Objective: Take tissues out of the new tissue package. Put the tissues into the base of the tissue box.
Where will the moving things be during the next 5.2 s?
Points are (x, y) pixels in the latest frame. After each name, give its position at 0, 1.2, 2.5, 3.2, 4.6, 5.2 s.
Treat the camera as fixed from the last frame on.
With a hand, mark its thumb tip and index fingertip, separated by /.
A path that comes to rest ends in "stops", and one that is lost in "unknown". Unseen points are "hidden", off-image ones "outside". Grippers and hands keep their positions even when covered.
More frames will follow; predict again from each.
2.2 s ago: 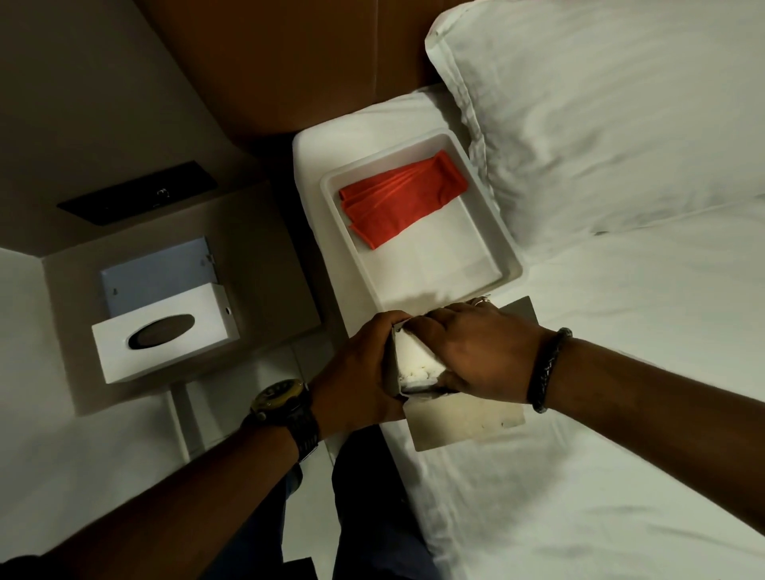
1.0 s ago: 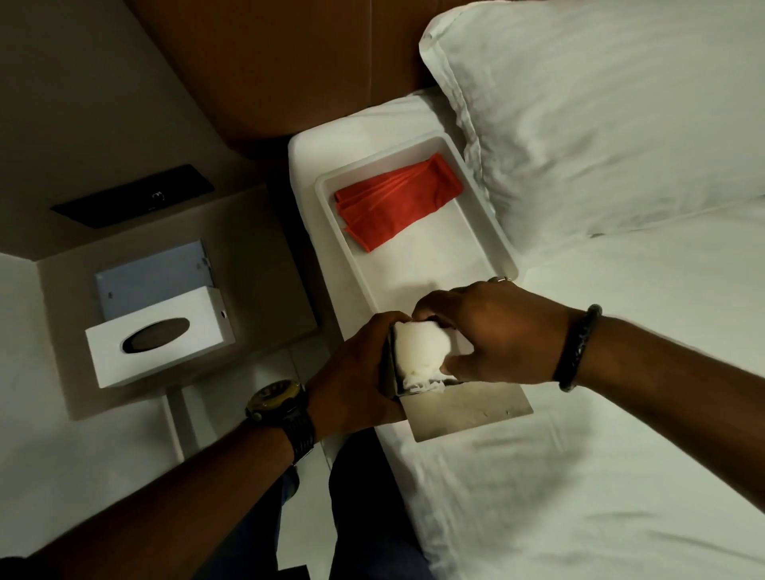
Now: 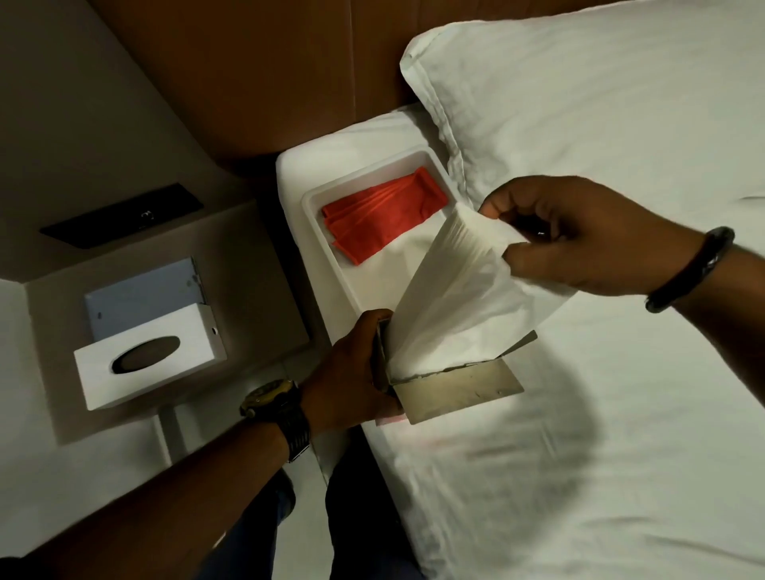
stack of white tissues: (460, 299) (497, 230) outside (45, 289) (124, 286) (124, 292)
blue and red tissue package: (452, 385) (545, 399) (209, 419) hidden hidden hidden
left hand: (414, 399)/(402, 313) (469, 390)/(457, 360) (134, 299)/(218, 300) outside/(17, 284) (101, 298)/(94, 295) (107, 305)/(78, 288)
right hand: (492, 263)/(470, 226) (566, 247)/(572, 244) (93, 140)/(69, 132) (98, 264)/(101, 270) (158, 272)/(162, 285) (144, 276)/(162, 267)

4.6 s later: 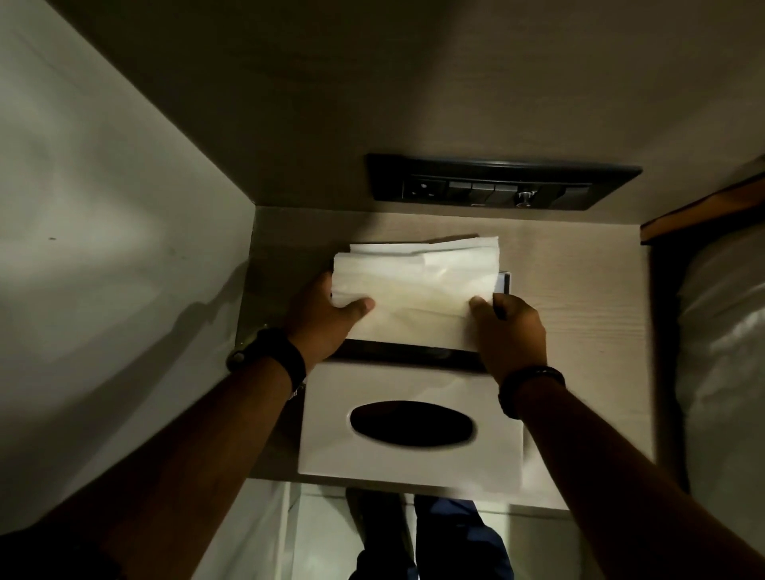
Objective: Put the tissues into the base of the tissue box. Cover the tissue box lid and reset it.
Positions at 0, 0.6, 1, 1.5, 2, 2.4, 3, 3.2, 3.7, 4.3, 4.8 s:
white tissue box lid with oval slot: (412, 425) (412, 425) (412, 425) (412, 425) (412, 425) (412, 425) (412, 425) (412, 425) (412, 425) (412, 425) (423, 392)
left hand: (375, 296)/(355, 277) (379, 311)/(339, 258) (380, 301)/(349, 265) (378, 301)/(345, 278) (382, 305)/(348, 271) (373, 311)/(345, 243) (348, 317)/(365, 295) (394, 331)/(393, 283) (410, 346)/(396, 255) (337, 361)/(290, 347) (314, 384)/(307, 361)
right hand: (476, 294)/(477, 319) (466, 297)/(480, 286) (471, 282)/(495, 273) (463, 244)/(479, 249) (484, 327)/(470, 317) (496, 323)/(484, 313) (469, 325)/(469, 282) (435, 339)/(451, 292) (422, 339)/(449, 272) (523, 374)/(528, 370) (542, 395)/(532, 410)

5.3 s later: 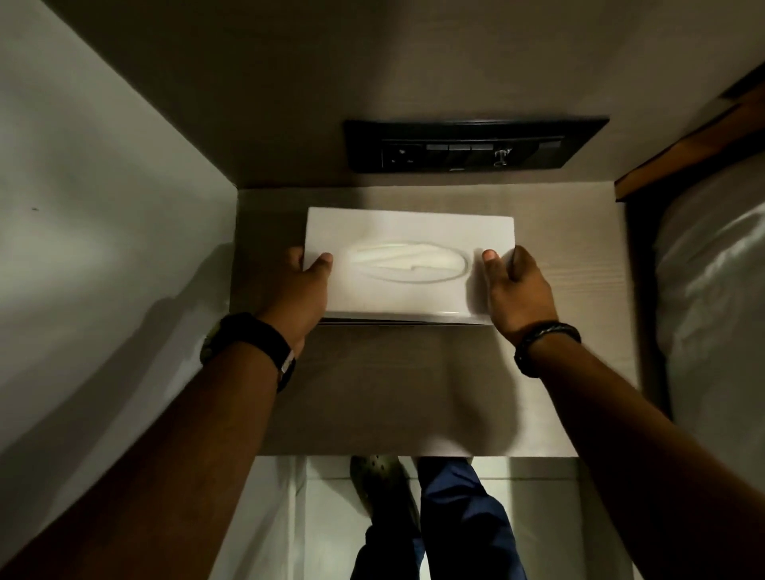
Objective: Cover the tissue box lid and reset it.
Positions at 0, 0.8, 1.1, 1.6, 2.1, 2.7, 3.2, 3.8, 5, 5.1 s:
white tissue box lid with oval slot: (409, 264) (410, 276) (410, 276) (410, 275) (407, 272) (402, 277) (403, 278) (403, 277) (409, 282) (409, 282)
left hand: (324, 246)/(315, 241) (326, 275)/(319, 274) (330, 279)/(319, 274) (332, 275)/(331, 277) (315, 269)/(321, 276) (315, 278)/(320, 281) (318, 282)/(318, 284) (317, 278)/(320, 280) outside outside
right hand: (487, 250)/(498, 270) (495, 263)/(504, 247) (493, 268)/(523, 239) (485, 261)/(512, 228) (490, 256)/(490, 252) (482, 258)/(505, 236) (480, 255)/(500, 233) (416, 290)/(424, 274) outside unknown

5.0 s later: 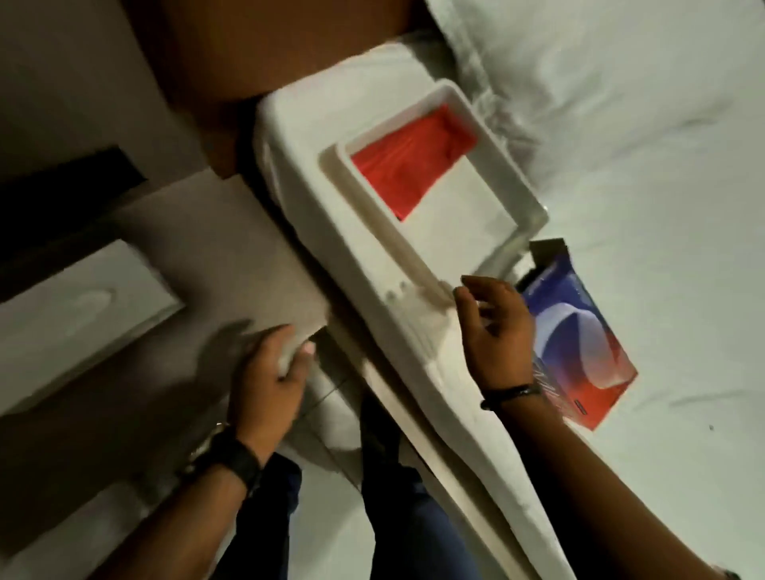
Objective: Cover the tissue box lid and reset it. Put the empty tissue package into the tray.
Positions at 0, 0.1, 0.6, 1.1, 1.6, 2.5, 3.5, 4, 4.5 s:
blue and red tissue package: (576, 341) (576, 341) (573, 328) (575, 304) (492, 246) (507, 207) (492, 229) (424, 261) hidden
left hand: (309, 349)/(299, 331) (392, 338)/(386, 328) (594, 317)/(567, 276) (597, 240)/(566, 201) (533, 153)/(490, 137) (513, 260)/(485, 165) (443, 275)/(350, 238) (29, 348)/outside (82, 368)/outside
right hand: (460, 287)/(459, 280) (534, 298)/(532, 292) (598, 274)/(582, 255) (631, 245)/(616, 214) (566, 165)/(556, 185) (559, 170)/(567, 213) (547, 194)/(541, 192) (170, 252)/(177, 246) (90, 326)/(87, 303)

